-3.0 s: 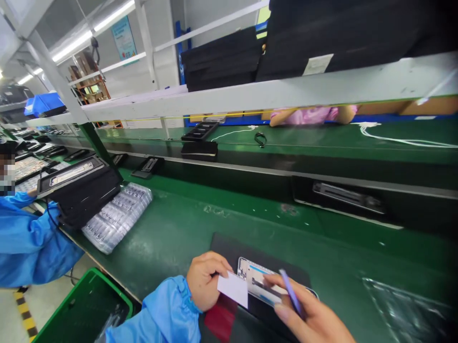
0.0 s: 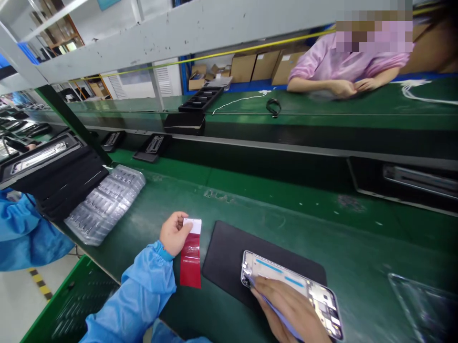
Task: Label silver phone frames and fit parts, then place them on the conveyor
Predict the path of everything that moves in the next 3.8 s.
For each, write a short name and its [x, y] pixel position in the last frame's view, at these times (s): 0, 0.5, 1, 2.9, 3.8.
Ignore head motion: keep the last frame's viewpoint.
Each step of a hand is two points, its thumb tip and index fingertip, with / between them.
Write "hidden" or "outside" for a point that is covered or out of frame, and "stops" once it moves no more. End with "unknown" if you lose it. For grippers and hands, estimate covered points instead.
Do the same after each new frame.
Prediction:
purple tweezers: [276, 311] [281, 309] [285, 298] outside outside
silver phone frame: [290, 291] [290, 291] [290, 291] [290, 291] [320, 327]
left hand: [193, 224]/[188, 217] [192, 224]/[188, 217] [192, 222]/[187, 215] [323, 335]/[325, 323] outside/[303, 304]
right hand: [264, 298]/[251, 286] [258, 291]/[252, 282] [258, 287]/[252, 279] outside outside/[333, 331]

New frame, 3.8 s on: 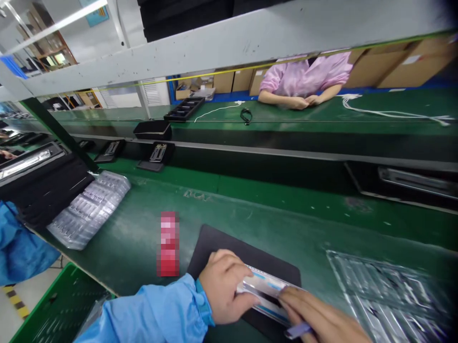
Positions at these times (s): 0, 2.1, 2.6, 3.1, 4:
purple tweezers: [298, 330] [289, 321] [296, 332] [300, 327] [275, 299]
silver phone frame: [268, 293] [275, 303] [269, 294] [274, 305] [278, 311]
left hand: [265, 307]/[255, 276] [270, 304]/[265, 284] [277, 306]/[272, 299] [270, 298]/[267, 284] [263, 299]/[264, 275]
right hand: [293, 310]/[277, 294] [287, 296]/[274, 288] [286, 311]/[272, 293] [294, 298]/[280, 289] [287, 290]/[273, 280]

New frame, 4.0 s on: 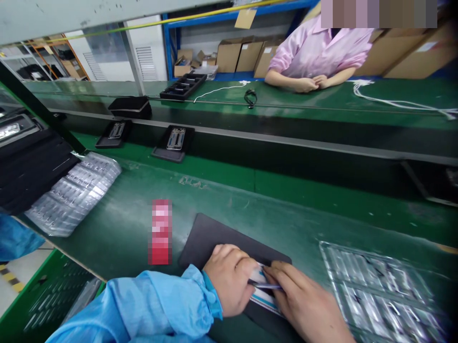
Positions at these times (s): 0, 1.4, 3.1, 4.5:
purple tweezers: [266, 286] [266, 284] hidden [312, 290]

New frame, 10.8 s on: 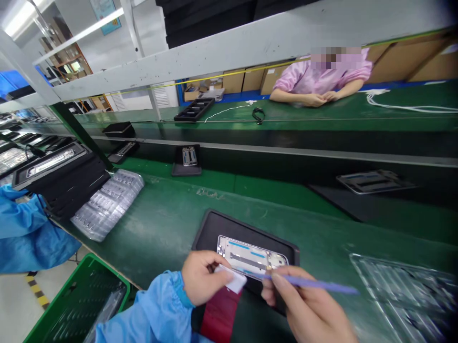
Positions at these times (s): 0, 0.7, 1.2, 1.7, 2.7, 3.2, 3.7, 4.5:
purple tweezers: [304, 282] [241, 241] [246, 255] outside [427, 259] [397, 302] [317, 304] [285, 291]
red and white label sheet: [223, 308] [188, 269] [184, 267] [182, 258] [178, 239] stops
silver phone frame: [252, 259] [252, 259] [252, 259] [252, 259] [261, 278] [265, 281] [263, 275] [268, 281]
left hand: [230, 273]/[228, 267] [188, 232]/[185, 228] [186, 232]/[183, 226] unknown
right hand: [264, 263]/[258, 270] [226, 240]/[228, 248] [234, 254]/[230, 254] outside [429, 263]/[418, 265] [360, 293]/[347, 297] [288, 299]/[284, 278] [299, 279]/[278, 268]

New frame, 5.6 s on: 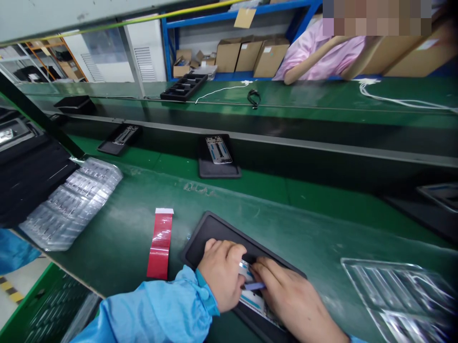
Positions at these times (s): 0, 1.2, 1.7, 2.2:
purple tweezers: [254, 286] [308, 292] [300, 291] [298, 296]
right hand: [267, 276]/[252, 268] [295, 282]/[279, 271] [270, 277]/[268, 275] [269, 281]/[266, 277]

